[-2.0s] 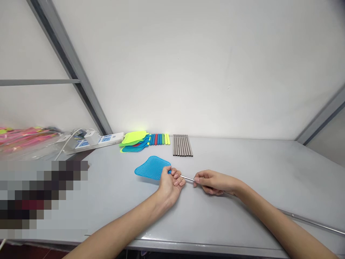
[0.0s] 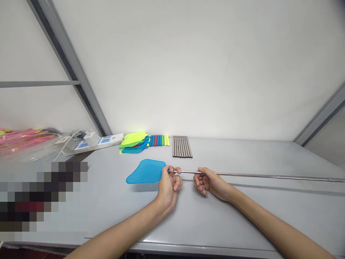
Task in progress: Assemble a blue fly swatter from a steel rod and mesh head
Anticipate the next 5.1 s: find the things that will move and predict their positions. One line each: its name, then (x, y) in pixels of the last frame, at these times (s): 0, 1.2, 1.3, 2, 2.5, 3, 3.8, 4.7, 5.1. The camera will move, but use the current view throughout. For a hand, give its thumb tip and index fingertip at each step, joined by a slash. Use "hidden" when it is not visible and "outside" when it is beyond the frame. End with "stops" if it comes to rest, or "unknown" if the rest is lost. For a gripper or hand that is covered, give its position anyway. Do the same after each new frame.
blue fly swatter with steel rod: (225, 174) (227, 178) (227, 178) (228, 175) (230, 169) (231, 169) (233, 170) stops
left hand: (171, 166)/(173, 171) (174, 165)/(178, 172) (175, 165)/(178, 172) (188, 169)/(194, 173) (181, 162)/(184, 162) (197, 181)/(205, 180) (169, 152)/(160, 143) (174, 159)/(163, 149) (177, 160)/(164, 149)
right hand: (199, 168)/(199, 185) (195, 168)/(193, 189) (195, 168)/(193, 187) (196, 168)/(191, 177) (202, 160)/(195, 166) (204, 159)/(200, 171) (202, 162)/(203, 179) (202, 164)/(200, 183) (202, 164)/(199, 183)

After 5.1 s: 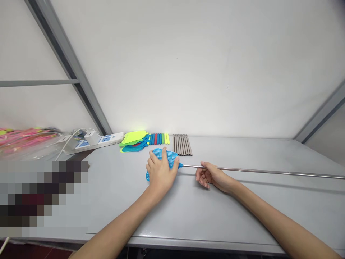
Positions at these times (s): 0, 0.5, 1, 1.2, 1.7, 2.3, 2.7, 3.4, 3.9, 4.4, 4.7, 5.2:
blue fly swatter with steel rod: (232, 169) (233, 169) (234, 170) (234, 171) (234, 171) (235, 171) (235, 171) (236, 172) (239, 175) (234, 168) (231, 167) (223, 159)
left hand: (176, 158)/(164, 147) (178, 160)/(165, 149) (179, 161)/(167, 149) (180, 161)/(168, 149) (183, 163)/(170, 150) (184, 163)/(172, 150) (185, 164)/(172, 150) (188, 165)/(175, 150) (184, 160)/(171, 150) (181, 157)/(168, 147) (178, 155)/(166, 147) (170, 151)/(157, 143)
right hand: (201, 162)/(198, 180) (201, 163)/(198, 181) (199, 163)/(197, 182) (199, 164)/(196, 182) (199, 164)/(196, 182) (199, 164)/(196, 182) (199, 164)/(196, 183) (198, 164)/(195, 183) (195, 164)/(194, 183) (196, 163)/(196, 173) (201, 158)/(200, 170) (212, 153)/(213, 163)

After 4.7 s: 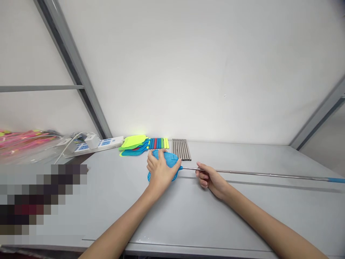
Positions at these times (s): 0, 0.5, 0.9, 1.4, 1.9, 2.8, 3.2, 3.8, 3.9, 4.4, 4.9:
blue fly swatter with steel rod: (229, 172) (221, 165) (224, 166) (226, 166) (228, 167) stops
left hand: (178, 159)/(166, 151) (170, 156)/(158, 147) (170, 158)/(160, 151) (171, 159)/(160, 153) (172, 160)/(161, 153) (174, 161)/(164, 154) (175, 162)/(165, 155) (176, 164)/(166, 155) (177, 164)/(166, 155) stops
right hand: (200, 163)/(199, 175) (210, 159)/(211, 168) (209, 161)/(209, 173) (208, 160)/(207, 174) (207, 161)/(205, 175) stops

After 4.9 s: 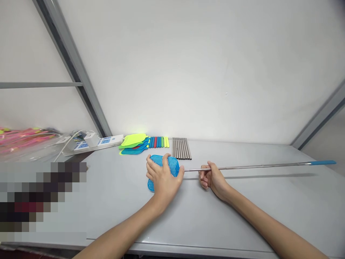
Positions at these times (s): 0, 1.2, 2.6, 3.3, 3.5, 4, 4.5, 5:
blue fly swatter with steel rod: (230, 168) (231, 168) (231, 169) (232, 170) (231, 170) (232, 169) (236, 170) (229, 173)
left hand: (179, 165)/(168, 155) (181, 167)/(170, 158) (184, 169)/(171, 158) (186, 170)/(173, 159) (186, 170)/(173, 159) (188, 170)/(174, 160) (187, 169)/(174, 158) (180, 164)/(171, 154)
right hand: (206, 161)/(204, 176) (205, 165)/(208, 178) (205, 165)/(207, 180) (205, 165)/(208, 181) (205, 165)/(208, 181) (205, 165)/(208, 181) (205, 164)/(206, 181) (199, 166)/(194, 179)

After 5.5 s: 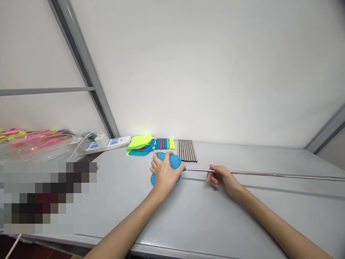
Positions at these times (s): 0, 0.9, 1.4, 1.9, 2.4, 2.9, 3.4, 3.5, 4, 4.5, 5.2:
blue fly swatter with steel rod: (235, 173) (235, 177) (234, 178) (236, 175) (235, 176) (235, 177) (238, 175) (238, 175) (231, 168) (236, 166) (242, 166)
left hand: (180, 163)/(172, 155) (179, 166)/(171, 163) (179, 167)/(171, 163) (181, 166)/(174, 163) (183, 164)/(174, 153) (196, 177)/(200, 176) (197, 176)/(198, 178) (197, 175)/(198, 178) (195, 173)/(195, 175) (196, 175)/(197, 180) (201, 183)/(191, 193)
right hand: (211, 165)/(209, 182) (208, 169)/(207, 190) (208, 169)/(205, 189) (208, 168)/(206, 188) (207, 168)/(203, 184) (205, 169)/(200, 184) (205, 168)/(204, 182) (206, 168)/(205, 181) (212, 162)/(213, 171) (224, 155)/(226, 161) (237, 153)/(239, 167)

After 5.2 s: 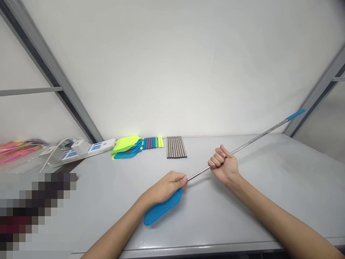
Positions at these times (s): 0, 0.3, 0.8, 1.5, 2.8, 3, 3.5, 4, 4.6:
blue fly swatter with steel rod: (226, 156) (226, 157) (225, 158) (213, 159) (209, 170) (210, 170) (212, 172) (212, 169) (207, 167)
left hand: (188, 178)/(179, 189) (188, 178)/(179, 189) (186, 179)/(185, 189) (181, 170)/(178, 179) (180, 174)/(176, 185) (180, 175)/(176, 186) (181, 176)/(177, 188) (185, 174)/(180, 185) (184, 172)/(177, 183)
right hand: (221, 145)/(224, 158) (220, 146)/(224, 159) (219, 149)/(222, 159) (221, 150)/(223, 153) (220, 161)/(225, 166) (220, 161)/(225, 167) (219, 162)/(223, 169) (216, 160)/(220, 165) (212, 159)/(213, 160)

